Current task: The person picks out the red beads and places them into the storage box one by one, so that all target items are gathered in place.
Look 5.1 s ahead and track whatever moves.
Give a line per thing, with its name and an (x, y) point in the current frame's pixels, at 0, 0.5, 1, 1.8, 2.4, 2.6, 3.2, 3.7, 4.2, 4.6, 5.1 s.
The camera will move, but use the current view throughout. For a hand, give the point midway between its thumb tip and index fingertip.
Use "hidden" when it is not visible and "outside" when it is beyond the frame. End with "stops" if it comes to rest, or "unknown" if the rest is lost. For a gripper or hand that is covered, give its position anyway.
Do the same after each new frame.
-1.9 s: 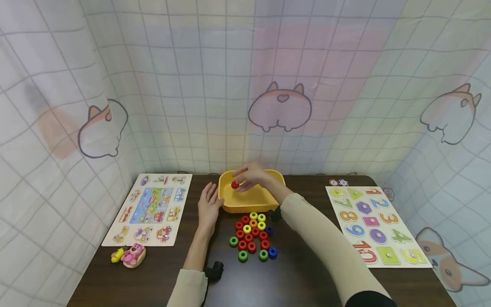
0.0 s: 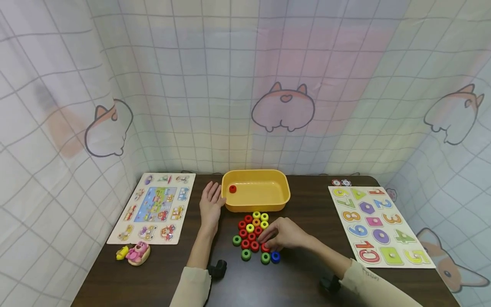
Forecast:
red bead: (265, 247) (260, 226) (246, 188) (242, 188) stops
red bead: (266, 234) (266, 234) (266, 234) (266, 234) (266, 234) (266, 237) (265, 232) (251, 185) stops
right hand: (262, 240) (257, 219) (244, 182) (244, 181) (262, 221) (263, 230) (262, 223) (250, 180) (248, 182) (249, 182) (252, 224)

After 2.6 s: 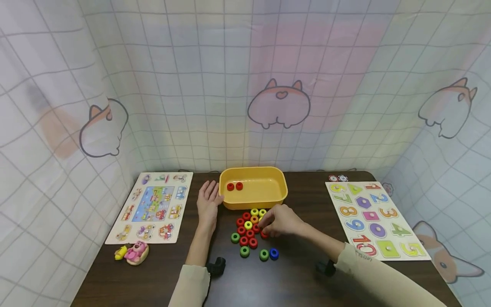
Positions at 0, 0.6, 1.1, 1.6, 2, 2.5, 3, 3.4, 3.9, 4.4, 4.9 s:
red bead: (264, 234) (263, 230) (249, 183) stops
red bead: (253, 243) (253, 243) (253, 243) (253, 243) (253, 243) (253, 243) (255, 249) (254, 236) (251, 190) (257, 183) (255, 184)
right hand: (261, 227) (260, 220) (247, 178) (246, 179) (246, 180) (250, 221) (252, 241) (250, 228) (250, 184) (255, 178) (254, 177)

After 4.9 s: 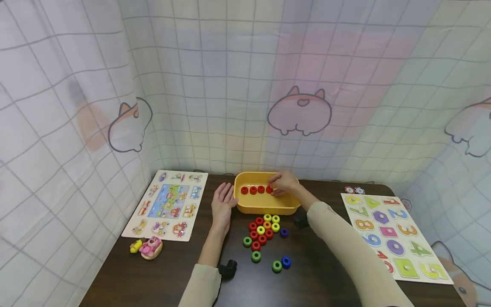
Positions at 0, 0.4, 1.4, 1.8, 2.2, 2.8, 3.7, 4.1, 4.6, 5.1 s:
red bead: (269, 234) (269, 234) (269, 235) (270, 242) (272, 213) (279, 188) (275, 190) stops
right hand: (268, 182) (268, 183) (267, 228) (267, 233) (270, 205) (277, 183) (272, 184) (261, 211) (257, 235) (258, 236)

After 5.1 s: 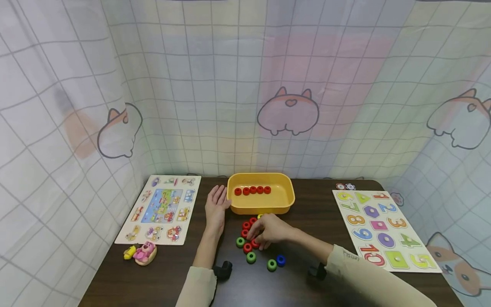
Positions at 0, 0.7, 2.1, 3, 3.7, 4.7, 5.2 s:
red bead: (255, 244) (248, 196) (239, 199) stops
red bead: (247, 248) (247, 248) (247, 248) (247, 248) (246, 199) stops
right hand: (252, 236) (247, 190) (242, 226) (244, 243) (243, 196) (243, 198) (242, 228)

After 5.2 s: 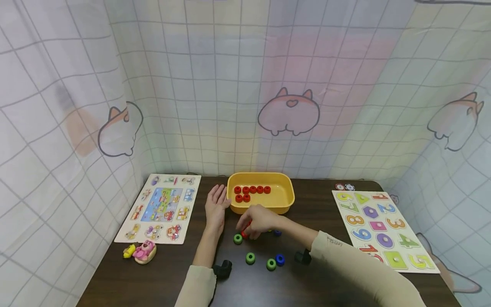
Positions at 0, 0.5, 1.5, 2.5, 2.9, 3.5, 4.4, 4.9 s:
red bead: (245, 235) (246, 232) (254, 198) stops
red bead: (245, 225) (245, 225) (245, 225) (245, 226) (245, 232) (251, 202) (258, 197) (258, 198)
right hand: (242, 228) (243, 224) (253, 192) (242, 220) (242, 225) (248, 196) (257, 191) (250, 204)

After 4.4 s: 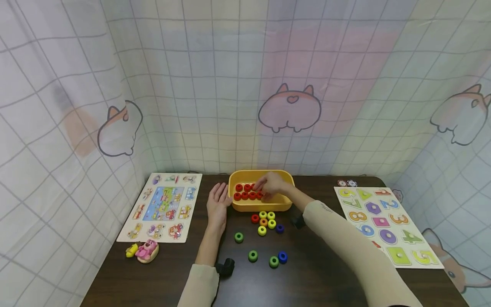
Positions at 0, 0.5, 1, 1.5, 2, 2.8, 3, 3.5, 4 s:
red bead: (255, 218) (255, 218) (254, 222) (252, 226) (261, 197) (267, 197) stops
left hand: (226, 188) (226, 188) (226, 188) (226, 188) (226, 188) (227, 188) (227, 188) (215, 174) (209, 181)
right hand: (258, 189) (252, 201) (250, 215) (250, 220) (259, 191) (266, 189) (269, 186) (291, 171) (305, 182)

